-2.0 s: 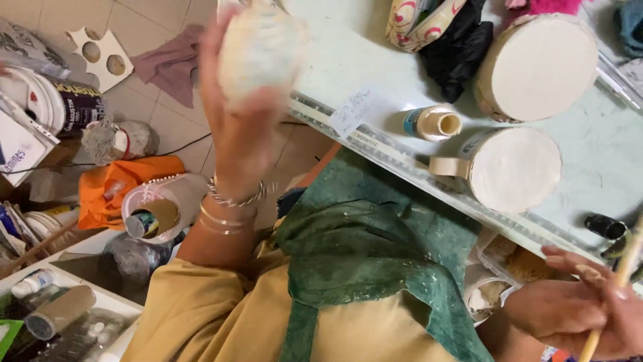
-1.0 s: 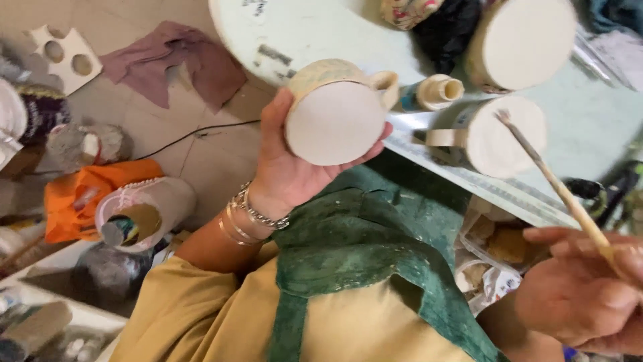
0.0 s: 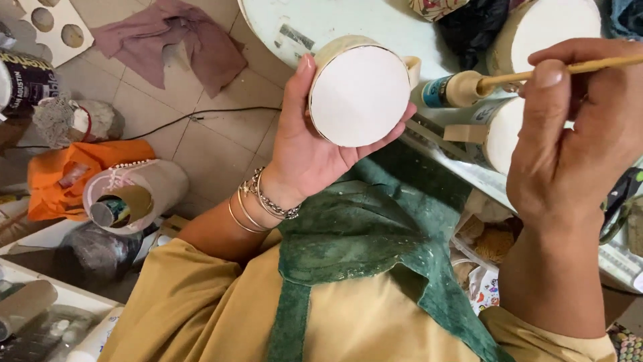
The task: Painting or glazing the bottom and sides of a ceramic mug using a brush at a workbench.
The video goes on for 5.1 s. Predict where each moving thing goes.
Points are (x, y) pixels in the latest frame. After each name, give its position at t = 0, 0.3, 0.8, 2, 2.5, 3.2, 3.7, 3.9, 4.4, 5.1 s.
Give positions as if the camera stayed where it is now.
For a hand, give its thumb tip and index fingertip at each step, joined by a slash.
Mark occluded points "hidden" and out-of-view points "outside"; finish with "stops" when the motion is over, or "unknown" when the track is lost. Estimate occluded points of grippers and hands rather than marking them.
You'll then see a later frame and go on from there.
cream ceramic mug with leaf pattern: (359, 92) (359, 92) (362, 82) (444, 178) (464, 200) (487, 233) (491, 235) (487, 238) (497, 270) (353, 124)
long wooden paintbrush: (568, 69) (568, 69) hidden outside outside outside outside outside outside (560, 106)
left hand: (305, 64)/(383, 59) (304, 63)/(383, 59) (296, 81)/(376, 53) (345, 170)/(427, 79) (386, 194)/(526, 109) (441, 215)/(538, 170) (448, 230)/(550, 166) (448, 231)/(548, 173) (428, 248)/(512, 222) (261, 129)/(375, 77)
right hand: (548, 62)/(547, 53) (550, 60)/(544, 56) outside (482, 292)/(599, 261) (550, 332)/outside outside outside outside outside (626, 90)/(599, 120)

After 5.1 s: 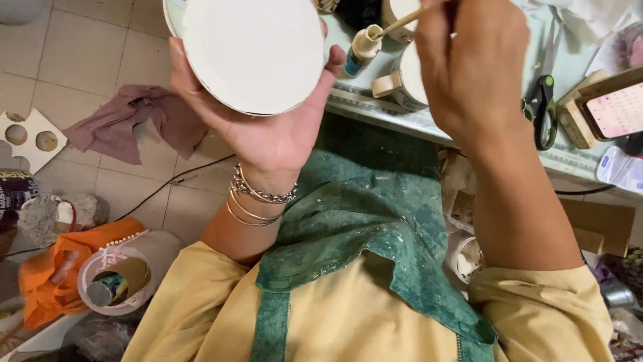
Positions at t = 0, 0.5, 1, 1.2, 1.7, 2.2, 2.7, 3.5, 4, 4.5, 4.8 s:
cream ceramic mug with leaf pattern: (253, 50) (278, 43) (288, 56) (306, 68) (325, 85) (323, 86) (328, 92) (316, 66) (325, 67) (328, 70) (340, 78)
long wooden paintbrush: (414, 17) outside (551, 82) (532, 191) (520, 227) (488, 251) (520, 225) (566, 199) (492, 222) (483, 246) (509, 222)
left hand: (185, 67)/(255, 11) (193, 61)/outside (198, 55)/outside (224, 65)/outside (259, 85)/outside (249, 88)/outside (253, 87)/outside (265, 75)/(371, 15) (279, 72)/(381, 52) (259, 60)/(374, 33) (262, 59)/(364, 11)
right hand: outside/(445, 17) outside/(386, 8) (598, 96)/(559, 92) (592, 237)/(594, 198) (487, 282)/(499, 226) (493, 251)/(503, 249) (530, 315)/(565, 233) (586, 272)/(576, 241) (513, 264)/(514, 250) (509, 301)/(515, 285) (550, 270)/(561, 249)

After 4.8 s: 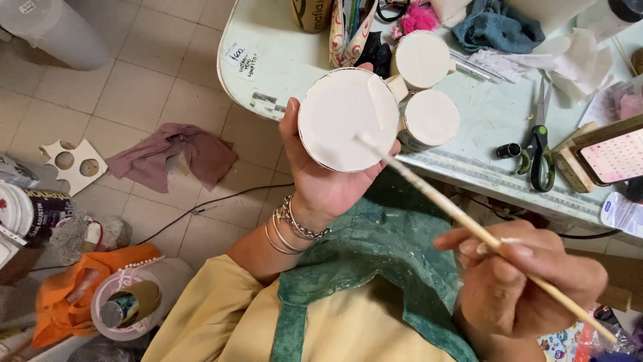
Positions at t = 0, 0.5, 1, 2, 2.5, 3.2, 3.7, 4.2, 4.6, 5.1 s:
cream ceramic mug with leaf pattern: (349, 119) (384, 139) (387, 144) (388, 145) (382, 122) (381, 120) (393, 134) (396, 140) (422, 174) (414, 160)
long wooden paintbrush: (480, 231) (504, 242) (503, 267) (511, 275) (510, 268) (557, 282) (497, 138) (582, 144) (550, 133) (590, 197)
left hand: (290, 103)/(368, 72) (341, 127)/(406, 100) (349, 119)/(402, 104) (349, 115)/(393, 98) (340, 103)/(403, 108) (337, 104)/(417, 116) (351, 116)/(434, 135) (349, 115)/(434, 135) (393, 142)/(463, 142) (383, 134)/(447, 129)
right hand: (514, 269)/(523, 253) (536, 274)/(555, 261) (517, 298)/(514, 268) (587, 311)/(578, 314) (525, 310)/(538, 287) (572, 293)/(555, 282) (398, 191)/(476, 166) (473, 169)/(553, 170) (440, 179)/(534, 150) (597, 243)/(621, 224)

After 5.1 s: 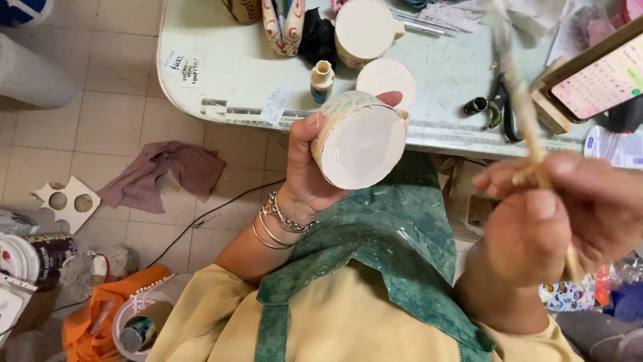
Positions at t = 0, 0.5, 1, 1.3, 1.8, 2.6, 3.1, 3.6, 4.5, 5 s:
cream ceramic mug with leaf pattern: (359, 140) (358, 138) (357, 141) (348, 137) (346, 136) (345, 134) (344, 135) (344, 134) (346, 150) (346, 148)
long wooden paintbrush: (532, 146) (477, 225) (485, 202) (515, 179) (513, 191) (523, 193) (512, 210) (498, 222) (481, 217) (447, 258)
left hand: (316, 120)/(389, 99) (316, 117)/(386, 101) (312, 122)/(384, 97) (303, 126)/(374, 90) (300, 125)/(364, 90) (298, 123)/(364, 89) (296, 122)/(365, 88) (294, 123)/(359, 89) (297, 139)/(340, 107) (310, 139)/(326, 114)
right hand: (546, 193)/(566, 169) (474, 224)/(468, 221) (499, 211)/(502, 196) (532, 175)/(515, 176) (605, 178)/(593, 186) (555, 200)/(549, 205) (530, 224)/(531, 222) (498, 231)/(490, 214) (486, 212)/(489, 203) (418, 252)/(410, 256)

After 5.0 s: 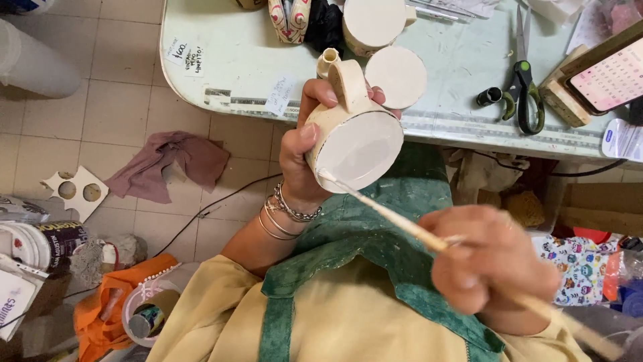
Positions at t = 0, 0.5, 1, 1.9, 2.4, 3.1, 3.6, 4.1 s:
cream ceramic mug with leaf pattern: (354, 141) (354, 146) (352, 148) (345, 148) (339, 146) (322, 129) (320, 132) (327, 136)
long wooden paintbrush: (457, 256) (444, 266) (479, 250) (482, 238) (492, 222) (391, 204) (432, 222) (453, 246)
left hand: (316, 131)/(333, 105) (319, 141)/(334, 114) (314, 144)/(329, 115) (304, 141)/(322, 114) (296, 139)/(316, 114) (266, 121)/(293, 95) (267, 112)/(293, 92) (283, 130)/(300, 102)
right hand: (427, 249)/(418, 253) (441, 267)/(457, 269) (474, 245)/(462, 265) (522, 268)/(534, 258) (504, 219)/(508, 210) (400, 248)/(395, 232) (412, 257)/(424, 240) (458, 241)/(459, 233)

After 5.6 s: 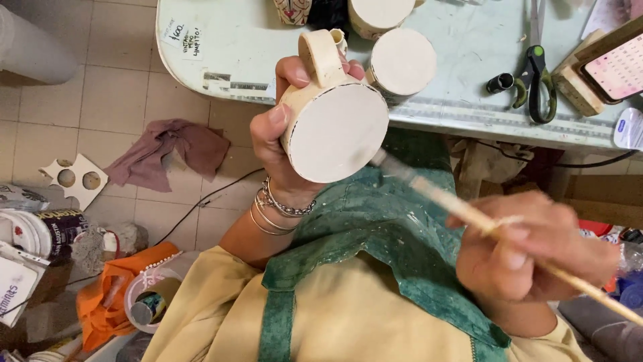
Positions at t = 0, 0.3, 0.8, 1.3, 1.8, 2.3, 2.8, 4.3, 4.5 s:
cream ceramic mug with leaf pattern: (335, 124) (335, 125) (329, 122) (341, 125) (348, 127) (356, 132) (349, 127) (339, 125) (340, 125)
long wooden paintbrush: (502, 236) (511, 213) (480, 242) (517, 209) (520, 216) (524, 179) (507, 209) (518, 228) (455, 260)
left hand: (281, 118)/(304, 87) (282, 117)/(305, 87) (277, 112)/(300, 82) (287, 109)/(314, 85) (298, 113)/(325, 86) (311, 121)/(333, 91) (302, 113)/(325, 88) (288, 115)/(312, 87) (290, 113)/(314, 89)
right hand: (507, 238)/(506, 221) (483, 219)/(489, 214) (485, 245)/(481, 235) (525, 218)/(518, 205) (468, 247)/(468, 224) (548, 194)/(559, 180) (515, 209)/(519, 199) (557, 242)/(551, 218) (453, 260)/(463, 286)

